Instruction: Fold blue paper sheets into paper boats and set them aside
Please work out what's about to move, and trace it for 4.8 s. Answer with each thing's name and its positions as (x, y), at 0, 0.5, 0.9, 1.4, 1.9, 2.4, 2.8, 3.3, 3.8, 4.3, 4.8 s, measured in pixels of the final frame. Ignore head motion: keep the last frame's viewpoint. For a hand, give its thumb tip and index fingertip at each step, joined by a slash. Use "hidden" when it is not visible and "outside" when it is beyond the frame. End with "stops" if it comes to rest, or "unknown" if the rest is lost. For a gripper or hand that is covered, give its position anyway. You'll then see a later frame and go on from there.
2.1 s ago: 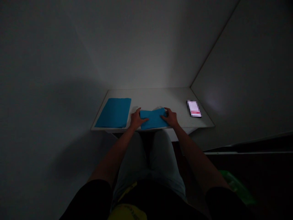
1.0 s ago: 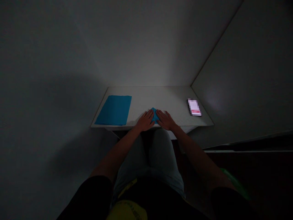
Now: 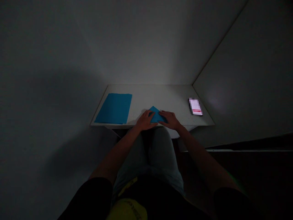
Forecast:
blue paper sheet: (155, 115) (155, 116) (155, 115) (155, 115) (155, 117) (154, 118) (155, 119) (154, 117) (154, 119) (155, 123) (155, 123)
left hand: (157, 125)/(155, 113) (152, 122)/(152, 117) (150, 119)/(151, 118) (151, 118)/(149, 118) (148, 117)/(150, 114) (146, 127)/(148, 119) (144, 123)/(146, 121) (145, 115)/(143, 112) (146, 121)/(148, 117) (143, 126)/(146, 122) (144, 124)/(145, 123)
right hand: (159, 121)/(157, 112) (161, 124)/(159, 116) (161, 121)/(159, 116) (163, 118)/(160, 115) (165, 118)/(162, 110) (162, 127)/(159, 118) (166, 122)/(163, 120) (163, 115)/(164, 112) (165, 122)/(162, 118) (167, 123)/(163, 121) (165, 120)/(163, 118)

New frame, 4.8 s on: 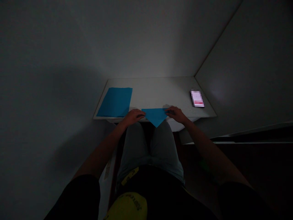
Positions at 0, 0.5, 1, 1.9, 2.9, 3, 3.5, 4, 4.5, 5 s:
blue paper sheet: (156, 116) (157, 114) (157, 114) (157, 119) (156, 103) (155, 103) (156, 104) (159, 103) (155, 102) (154, 107)
left hand: (145, 117)/(146, 116) (146, 114)/(144, 107) (146, 114)/(144, 109) (146, 118)/(147, 116) (148, 106)/(147, 105) (148, 105)/(146, 105) (147, 103)/(145, 107) (149, 107)/(148, 108) (150, 107)/(148, 109) (150, 110)/(151, 103)
right hand: (166, 113)/(164, 111) (166, 110)/(165, 105) (164, 112)/(164, 105) (166, 118)/(166, 116) (164, 106)/(165, 104) (164, 106)/(165, 104) (163, 106)/(165, 104) (164, 102)/(165, 99) (158, 103)/(159, 97) (159, 112)/(156, 110)

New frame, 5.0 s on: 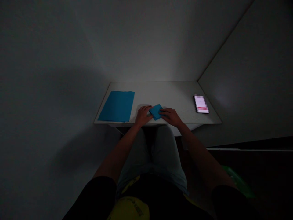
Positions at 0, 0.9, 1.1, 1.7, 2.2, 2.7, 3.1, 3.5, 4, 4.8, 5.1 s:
blue paper sheet: (156, 112) (158, 115) (159, 118) (158, 111) (159, 114) (159, 108) (159, 105) (159, 106) (159, 107) (158, 110) (157, 112)
left hand: (152, 115)/(153, 108) (155, 118)/(158, 113) (157, 128)/(158, 115) (151, 110)/(152, 108) (154, 114)/(154, 111) (153, 110)/(153, 111) (158, 114)/(157, 111) (158, 115)/(156, 109) (156, 114)/(155, 110) (154, 110)/(153, 108) (154, 109)/(154, 110)
right hand: (161, 117)/(158, 114) (162, 117)/(159, 112) (162, 125)/(160, 115) (165, 110)/(164, 109) (166, 109)/(165, 109) (164, 108)/(166, 106) (155, 111)/(157, 107) (156, 112)/(157, 105) (156, 112)/(157, 105) (160, 110)/(161, 107) (160, 109)/(160, 110)

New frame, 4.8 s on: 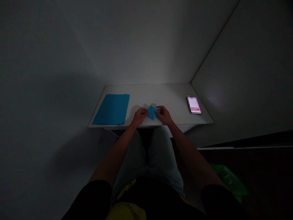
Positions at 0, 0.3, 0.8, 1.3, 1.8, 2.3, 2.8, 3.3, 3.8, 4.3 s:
blue paper sheet: (152, 112) (152, 114) (152, 107) (152, 110) (151, 110) (151, 114) (162, 102) (186, 87) (185, 89) (185, 89)
left hand: (149, 113)/(148, 110) (149, 111)/(149, 112) (143, 106)/(142, 110) (149, 111)/(145, 108) (140, 105)/(141, 113) (140, 105)/(140, 113) (139, 106)/(144, 109) (144, 109)/(146, 112) (148, 111)/(147, 114) (127, 119)/(125, 114)
right hand: (155, 112)/(156, 109) (155, 111)/(155, 112) (161, 106)/(162, 107) (156, 110)/(161, 108) (163, 106)/(161, 113) (161, 118)/(160, 115) (168, 110)/(166, 111) (187, 93)/(186, 94) (180, 96)/(183, 91) (154, 112)/(154, 110)

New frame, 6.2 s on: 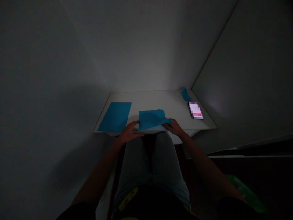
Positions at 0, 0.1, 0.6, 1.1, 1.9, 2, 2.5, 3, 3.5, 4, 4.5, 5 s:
left hand: (142, 135)/(141, 121) (143, 129)/(142, 125) (143, 123)/(139, 117) (153, 123)/(153, 117) (151, 126)/(151, 121) (150, 125)/(151, 121) (152, 131)/(153, 124) (146, 126)/(149, 124) (156, 125)/(153, 123) (146, 126)/(153, 124) (150, 125)/(156, 122) (151, 132)/(152, 124)
right hand: (162, 123)/(163, 126) (162, 123)/(165, 127) (163, 121)/(165, 112) (158, 127)/(158, 119) (158, 120)/(160, 116) (158, 120)/(158, 117) (156, 123)/(154, 119) (159, 125)/(156, 122) (158, 126)/(156, 122) (157, 128)/(156, 122) (158, 126)/(156, 119) (157, 130)/(156, 122)

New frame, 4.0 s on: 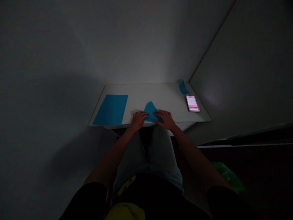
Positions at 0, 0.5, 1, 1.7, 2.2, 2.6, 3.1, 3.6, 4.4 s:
left hand: (144, 119)/(150, 117) (148, 118)/(154, 115) (148, 124)/(149, 117) (146, 118)/(146, 117) (145, 116)/(145, 116) (146, 115)/(145, 114) (146, 115)/(146, 112) (148, 119)/(152, 116) (142, 126)/(146, 116)
right hand: (154, 121)/(153, 115) (156, 119)/(154, 112) (154, 123)/(153, 115) (156, 117)/(154, 115) (157, 115)/(156, 114) (159, 114)/(157, 111) (161, 112)/(157, 111) (158, 115)/(155, 114) (159, 125)/(153, 117)

